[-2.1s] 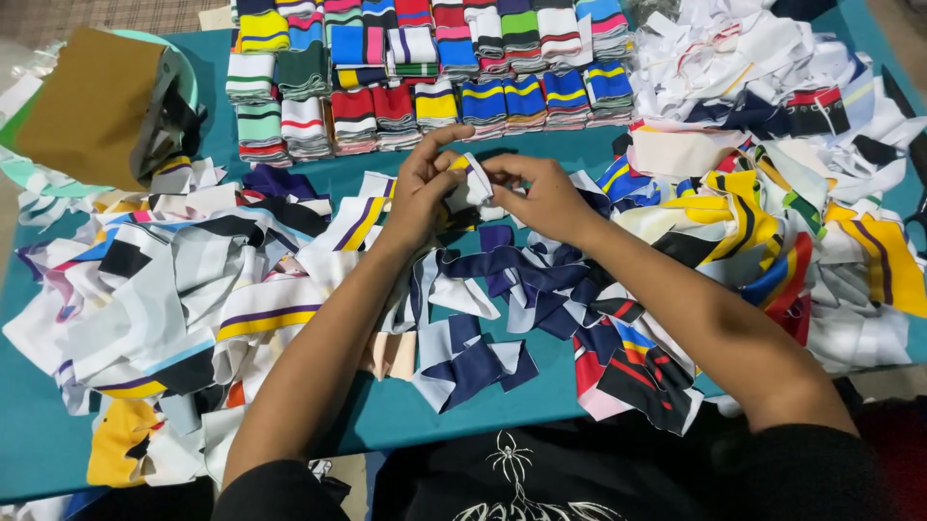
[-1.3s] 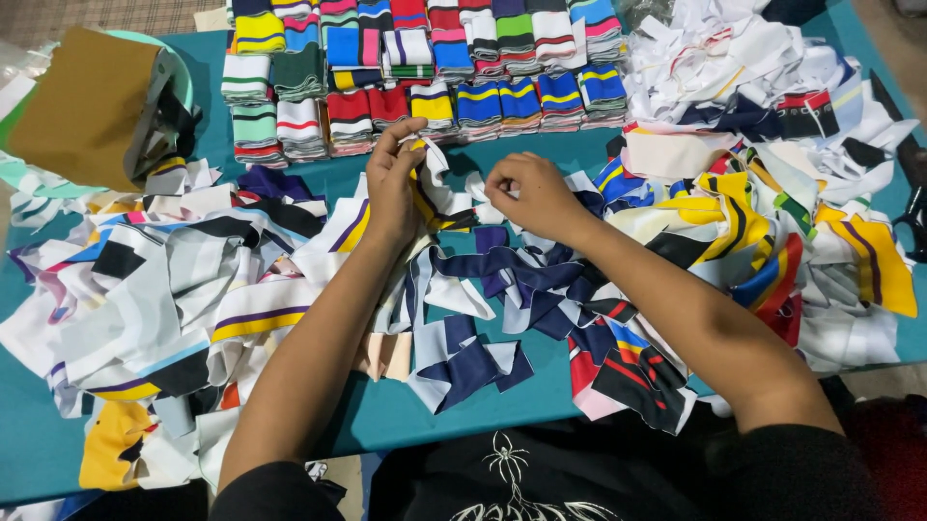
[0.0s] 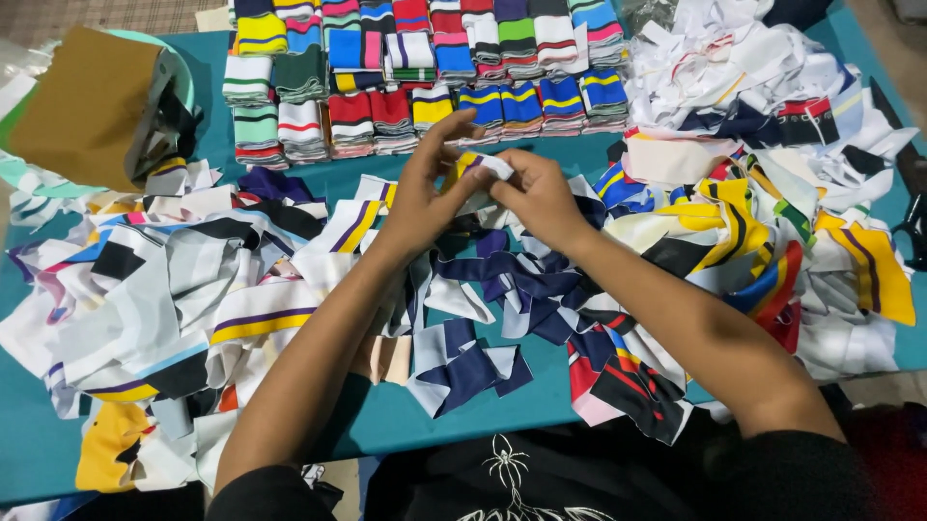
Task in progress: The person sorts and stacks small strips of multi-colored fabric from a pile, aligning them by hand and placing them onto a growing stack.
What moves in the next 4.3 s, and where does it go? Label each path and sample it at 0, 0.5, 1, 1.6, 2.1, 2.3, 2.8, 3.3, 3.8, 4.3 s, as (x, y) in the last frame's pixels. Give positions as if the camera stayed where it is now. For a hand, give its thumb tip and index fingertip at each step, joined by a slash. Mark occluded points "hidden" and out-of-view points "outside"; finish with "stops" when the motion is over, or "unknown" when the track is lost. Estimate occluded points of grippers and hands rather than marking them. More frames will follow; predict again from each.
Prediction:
white fabric strip with yellow and purple stripes: (471, 171) (475, 189) (403, 190) (417, 233) (430, 197) (450, 158) (472, 189) (500, 193) (459, 225) (452, 144)
thread snips wrapped in white cloth: (491, 216) (491, 216) (499, 227) (486, 138) (435, 43) stops
left hand: (483, 170)/(473, 112) (464, 225)/(462, 241) (431, 139)/(455, 135) (448, 219)/(409, 239) (437, 186)/(454, 158) (450, 194)/(461, 169) (470, 272)/(504, 269) (493, 237)/(471, 233) (480, 187)/(462, 214) (455, 134)/(428, 98)
right hand: (486, 185)/(479, 175) (601, 106)/(605, 114) (495, 249)/(483, 226) (488, 155)/(487, 133) (482, 117)/(472, 121) (463, 207)/(469, 192) (510, 91)/(505, 105) (540, 70)/(530, 56) (482, 93)/(459, 128) (459, 205)/(452, 163)

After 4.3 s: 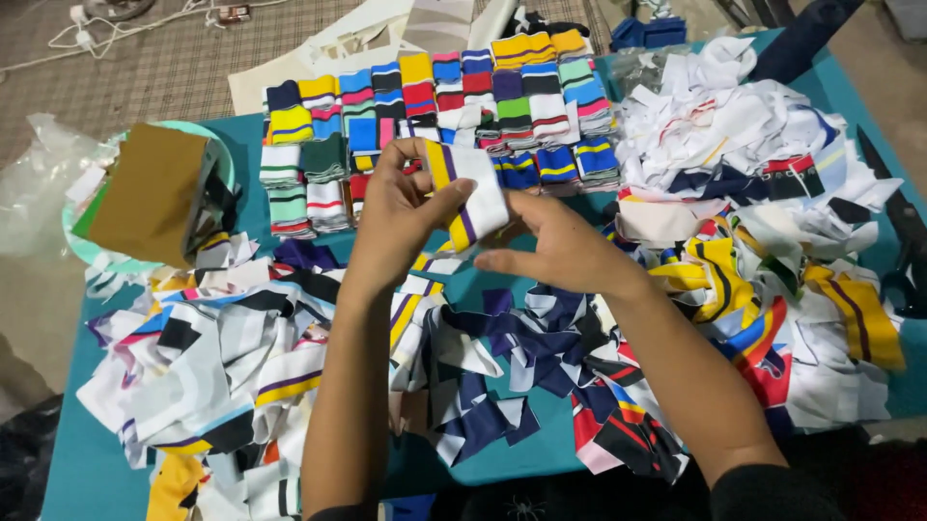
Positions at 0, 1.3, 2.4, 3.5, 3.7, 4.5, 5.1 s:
white fabric strip with yellow and purple stripes: (466, 200) (479, 246) (484, 231) (500, 210) (464, 225) (487, 306) (489, 302)
left hand: (469, 190)/(443, 157) (483, 198)/(454, 225) (496, 191)/(488, 185) (476, 269)/(482, 269) (386, 287)/(401, 292) (491, 222)/(492, 217) (477, 216)/(475, 223)
right hand: (474, 258)/(466, 217) (490, 227)/(492, 209) (506, 178)/(503, 200) (577, 112)/(574, 114) (607, 100)/(603, 103) (500, 206)/(492, 218) (490, 220)/(482, 227)

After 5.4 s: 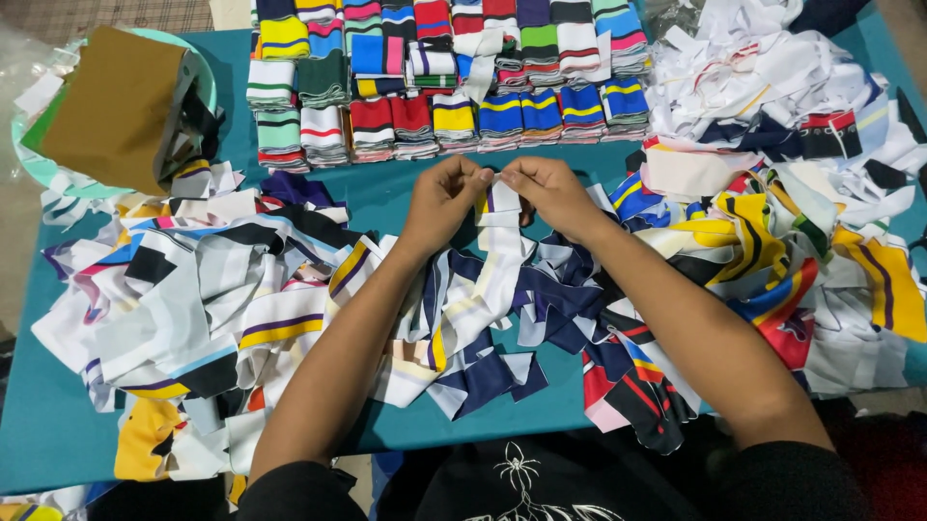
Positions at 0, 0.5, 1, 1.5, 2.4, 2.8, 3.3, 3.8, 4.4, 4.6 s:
left hand: (490, 171)/(486, 184) (492, 175)/(492, 181) (499, 182)/(496, 175) (472, 178)/(489, 170) (492, 178)/(492, 169) (495, 181)/(494, 173) (466, 176)/(492, 171) (497, 184)/(497, 158) (489, 174)/(489, 167) (492, 173)/(493, 168)
right hand: (504, 172)/(494, 187) (500, 177)/(492, 183) (496, 177)/(493, 180) (511, 171)/(499, 166) (502, 172)/(496, 172) (500, 171)/(494, 169) (518, 172)/(504, 169) (499, 176)/(493, 174) stops

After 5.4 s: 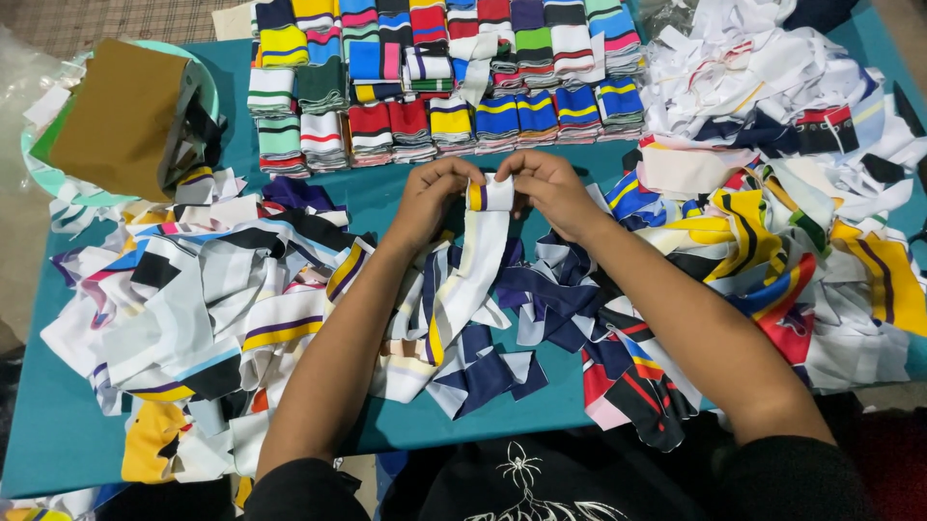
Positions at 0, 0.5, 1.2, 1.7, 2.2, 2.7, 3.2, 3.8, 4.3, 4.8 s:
white fabric strip with yellow and purple stripes: (477, 263) (474, 262) (470, 259) (527, 235) (513, 256) (513, 259) (510, 260) (504, 257) (502, 256) (496, 256)
left hand: (466, 177)/(485, 175) (488, 187)/(488, 168) (497, 192)/(496, 166) (499, 311)/(490, 334) (491, 183)/(489, 165) (462, 180)/(487, 173) (493, 186)/(493, 168) (487, 172)/(487, 164) (498, 188)/(492, 169) (466, 171)/(484, 168)
right hand: (509, 181)/(496, 177) (496, 181)/(488, 179) (505, 163)/(501, 154) (561, 118)/(563, 99) (500, 176)/(492, 158) (513, 179)/(498, 172) (499, 175)/(485, 147) (496, 175)/(491, 172) (500, 168)/(496, 163) (515, 176)/(499, 170)

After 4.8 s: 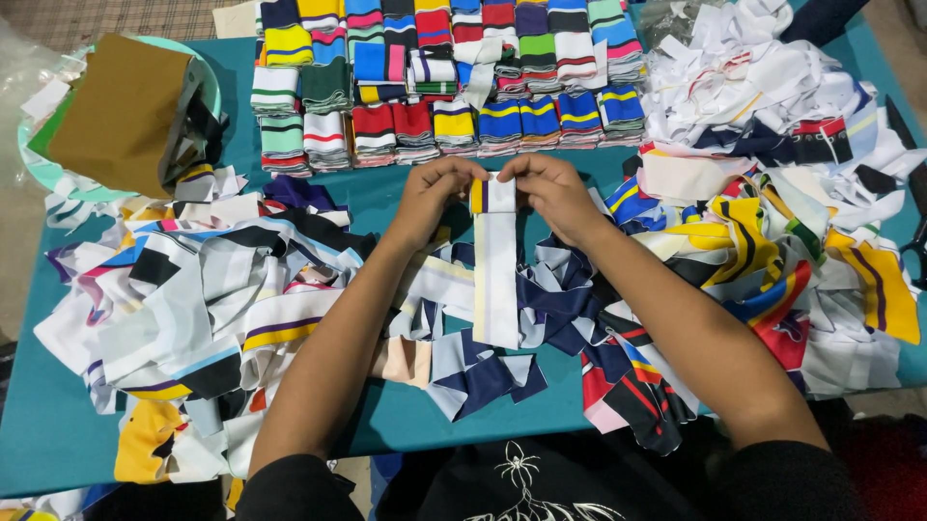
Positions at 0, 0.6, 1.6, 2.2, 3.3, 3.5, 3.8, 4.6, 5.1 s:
white fabric strip with yellow and purple stripes: (495, 260) (493, 260) (492, 250) (489, 255) (531, 210) (542, 227) (537, 263) (524, 265) (531, 276)
left hand: (467, 176)/(485, 173) (493, 186)/(495, 171) (485, 186)/(490, 171) (489, 194)/(490, 169) (502, 275)/(503, 284) (506, 315)/(524, 307) (507, 202)/(502, 187) (494, 187)/(490, 168) (491, 182)/(500, 168)
right hand: (515, 181)/(500, 175) (497, 182)/(491, 178) (501, 181)/(491, 162) (500, 181)/(492, 169) (589, 107)/(587, 107) (575, 111)/(571, 113) (532, 139)/(531, 140) (492, 176)/(490, 167) (518, 167)/(503, 163)

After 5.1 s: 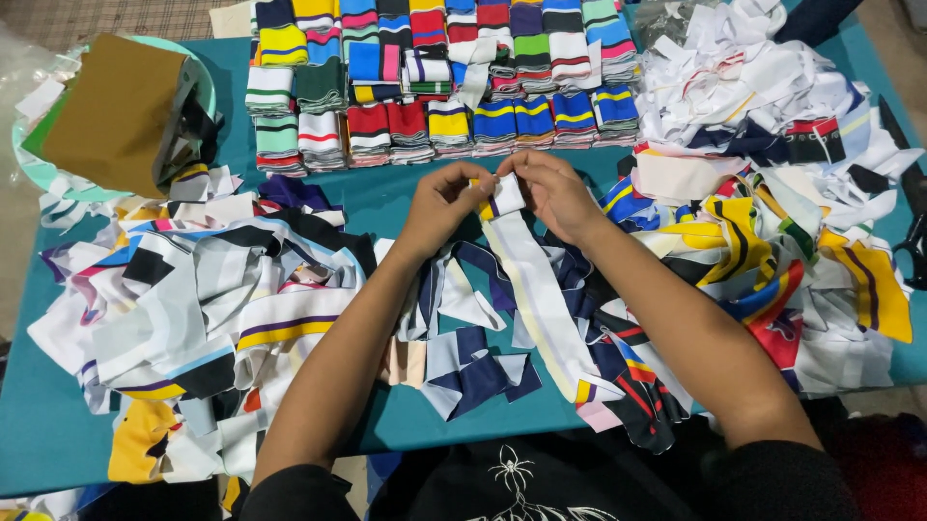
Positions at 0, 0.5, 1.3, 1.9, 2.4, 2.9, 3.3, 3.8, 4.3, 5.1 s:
white fabric strip with yellow and purple stripes: (530, 278) (529, 273) (523, 258) (522, 261) (519, 259) (516, 247) (517, 254) (518, 254) (507, 231) (498, 230)
left hand: (490, 184)/(499, 170) (491, 193)/(495, 171) (486, 180)/(488, 169) (485, 188)/(492, 171) (482, 174)/(486, 170) (484, 170)/(490, 166) (481, 181)/(492, 170) (490, 186)/(492, 168) (495, 169)/(499, 163) (466, 171)/(490, 169)
right hand: (517, 169)/(502, 165) (503, 174)/(490, 171) (500, 175)/(496, 164) (506, 171)/(493, 161) (496, 176)/(487, 169) (500, 168)/(496, 160) (511, 182)/(501, 165) (511, 166)/(497, 162) (500, 166)/(496, 165) (512, 182)/(498, 167)

